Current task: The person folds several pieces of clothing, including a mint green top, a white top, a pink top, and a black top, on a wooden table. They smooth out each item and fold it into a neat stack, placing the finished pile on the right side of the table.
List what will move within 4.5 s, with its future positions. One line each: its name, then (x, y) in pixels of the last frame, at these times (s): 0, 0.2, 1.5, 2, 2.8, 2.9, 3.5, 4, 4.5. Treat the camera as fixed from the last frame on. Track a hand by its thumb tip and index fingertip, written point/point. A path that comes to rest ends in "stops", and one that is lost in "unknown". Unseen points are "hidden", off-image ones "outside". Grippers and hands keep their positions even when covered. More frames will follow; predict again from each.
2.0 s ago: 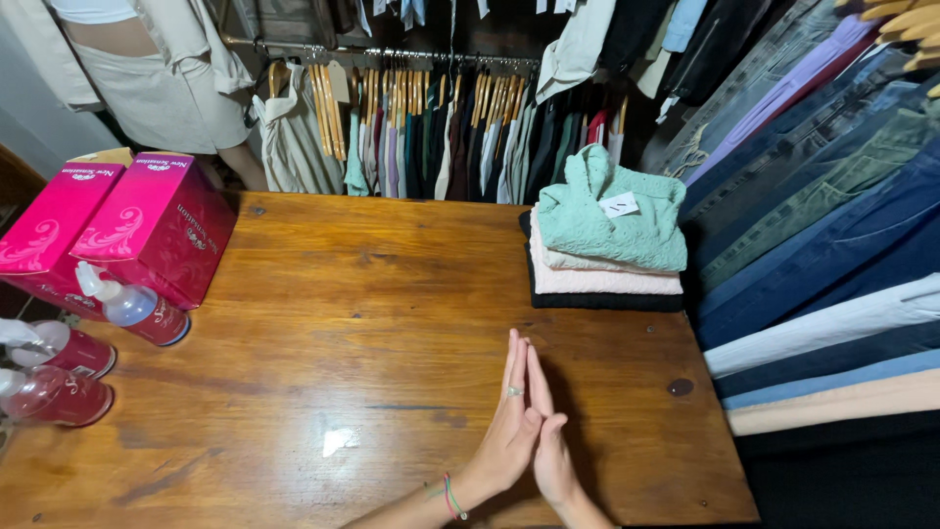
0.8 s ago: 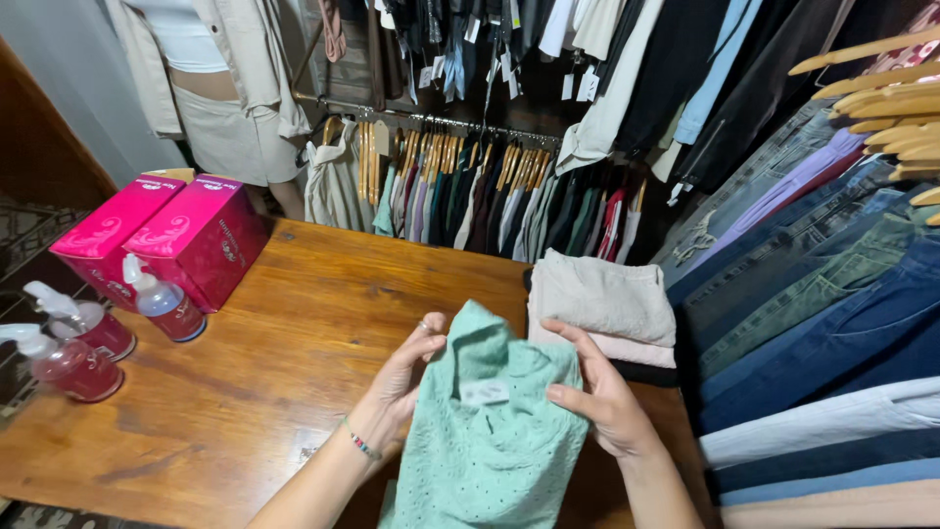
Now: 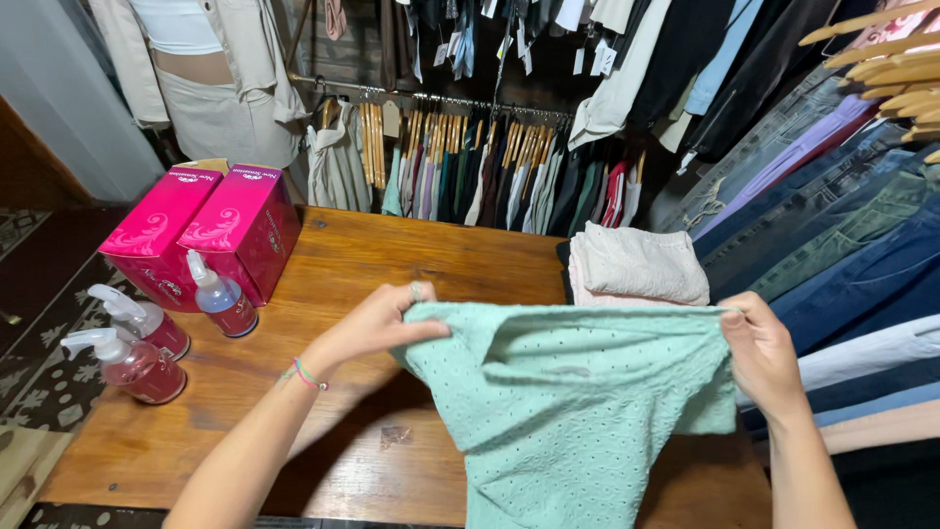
mint green eyelet top: (566, 404) (522, 396) (345, 334) (342, 295) stops
white eyelet top: (640, 266) (640, 266) (640, 266) (640, 261) (561, 376) (563, 379) (563, 389) (613, 349) (628, 364)
left hand: (448, 337)/(425, 328) (440, 272)/(432, 260) (349, 234)/(338, 226) (429, 243)/(426, 223) (521, 368)/(520, 346) (527, 368)/(524, 360) (502, 373)/(502, 356) (510, 323)/(491, 325) (444, 304)/(430, 309)
right hand: (721, 318)/(714, 331) (664, 315)/(678, 308) unknown

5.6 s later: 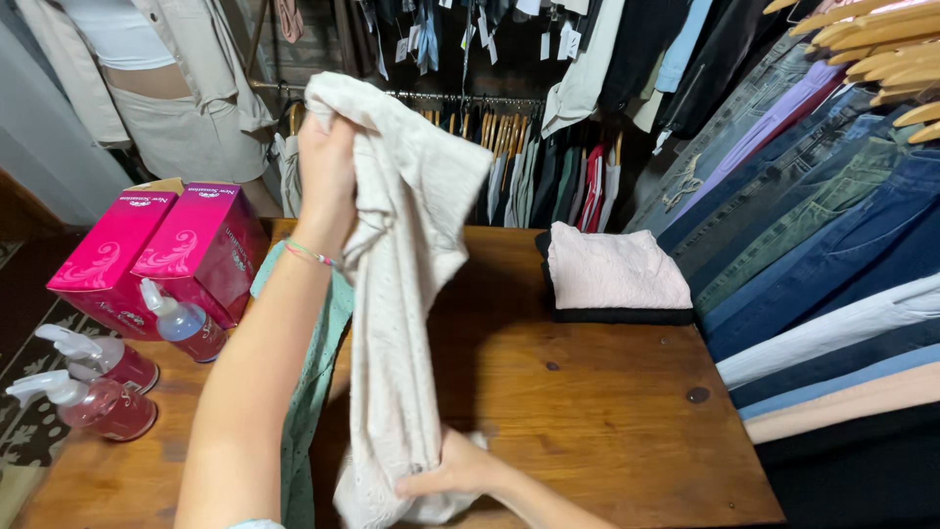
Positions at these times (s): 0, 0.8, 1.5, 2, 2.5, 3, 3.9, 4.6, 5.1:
white eyelet top: (394, 294) (357, 358) (368, 395) stops
pale pink eyelet top: (617, 272) (607, 262) (519, 347) (520, 345) (551, 332) (468, 281) (357, 354) (345, 312) (345, 312)
black eyelet top: (621, 316) (621, 316) (621, 316) (621, 316) (621, 316) (621, 316) (621, 316) (608, 275) (537, 350)
left hand: (363, 99)/(359, 75) (393, 221)/(385, 197) (487, 328)/(475, 320) (444, 286)/(440, 296) (450, 275)/(457, 246) (474, 174)/(468, 179) (402, 261)/(368, 228) (439, 283)/(424, 239) (493, 311)/(488, 305)
right hand: (402, 498)/(395, 438) (621, 309)/(602, 253) (538, 375)/(535, 341) (598, 397)/(603, 375) (640, 312)/(636, 307) (447, 400)/(456, 340) unknown

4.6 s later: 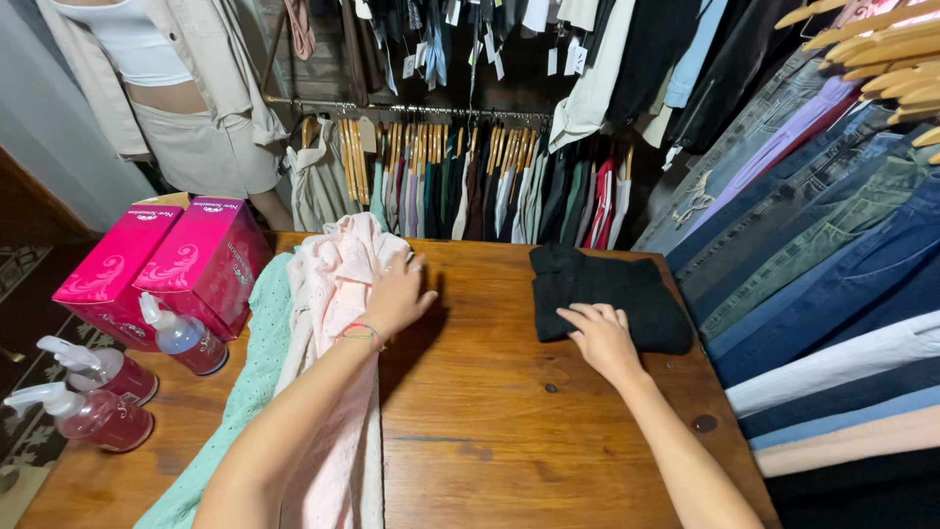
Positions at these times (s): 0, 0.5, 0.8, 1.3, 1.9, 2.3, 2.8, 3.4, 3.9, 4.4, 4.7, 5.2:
black eyelet top: (609, 298) (532, 377) (513, 379) (527, 379) (523, 386) (452, 315) (347, 370) (370, 382) (368, 392) stops
left hand: (442, 299)/(428, 256) (493, 330)/(489, 324) (481, 353)/(475, 342) (392, 373)/(375, 357) (560, 364)/(566, 331) (460, 158)/(458, 128) (385, 211)/(357, 188) (407, 285)/(391, 243) (429, 526)/(419, 473) (530, 473)/(501, 423) (438, 417)/(495, 399) (528, 472)/(497, 420)
right hand: (568, 338)/(552, 313) (491, 393)/(504, 338) (551, 432)/(577, 400) (714, 388)/(721, 372) (617, 398)/(603, 317) (434, 461)/(423, 424) outside outside/(337, 512) (545, 511)/(558, 452) (558, 485)/(586, 430) (700, 442)/(623, 410) (559, 476)/(585, 425)

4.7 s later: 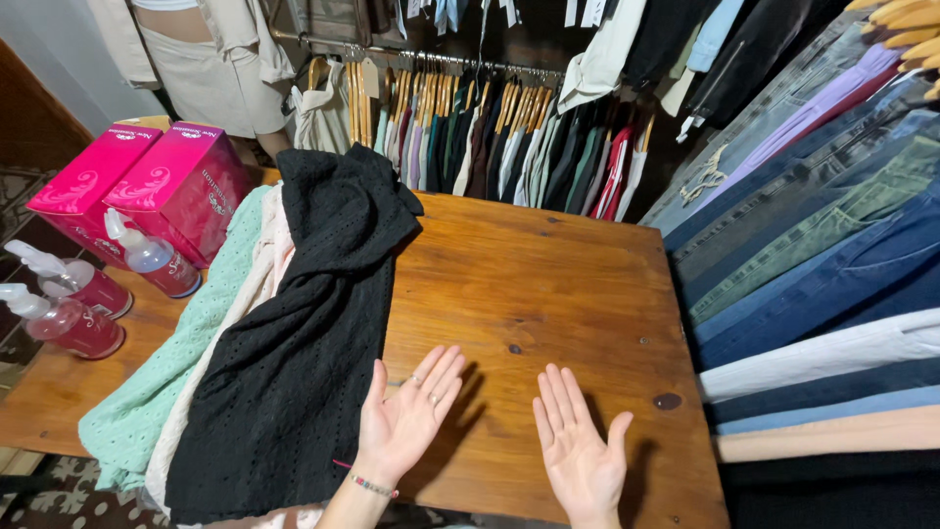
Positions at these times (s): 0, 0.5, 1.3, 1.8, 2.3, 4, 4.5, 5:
black eyelet top: (304, 338) (304, 338) (304, 338) (355, 312) (444, 367) (513, 210) (507, 230) (502, 248)
left hand: (381, 366)/(444, 355) (471, 430)/(446, 377) (328, 370)/(295, 321) (394, 352)/(413, 326) (418, 387)/(432, 360) outside/(237, 9) unknown
right hand: (634, 419)/(564, 378) (502, 438)/(538, 392) (479, 432)/(473, 392) (390, 427)/(434, 354) (554, 420)/(538, 399) (906, 231)/(909, 180) unknown

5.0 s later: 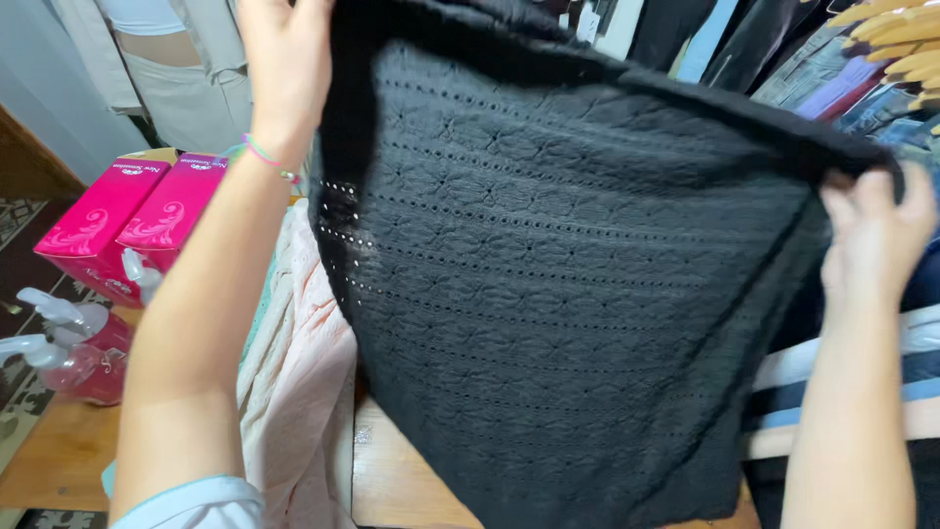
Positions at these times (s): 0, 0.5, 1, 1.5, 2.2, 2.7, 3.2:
black eyelet top: (558, 272) (536, 362) (536, 376) (531, 378) (528, 364) (527, 370) (532, 400)
left hand: outside (377, 219)/(379, 204) (464, 305)/(465, 289) (467, 322)/(450, 296) (475, 427)/(484, 428) (315, 426)/(327, 429) (316, 391)/(327, 386)
right hand: (869, 178)/(876, 176) (695, 298)/(685, 277) (603, 297)/(596, 284) (611, 350)/(629, 328) (609, 467)/(571, 441) (762, 466)/(766, 456) (760, 450)/(753, 440)

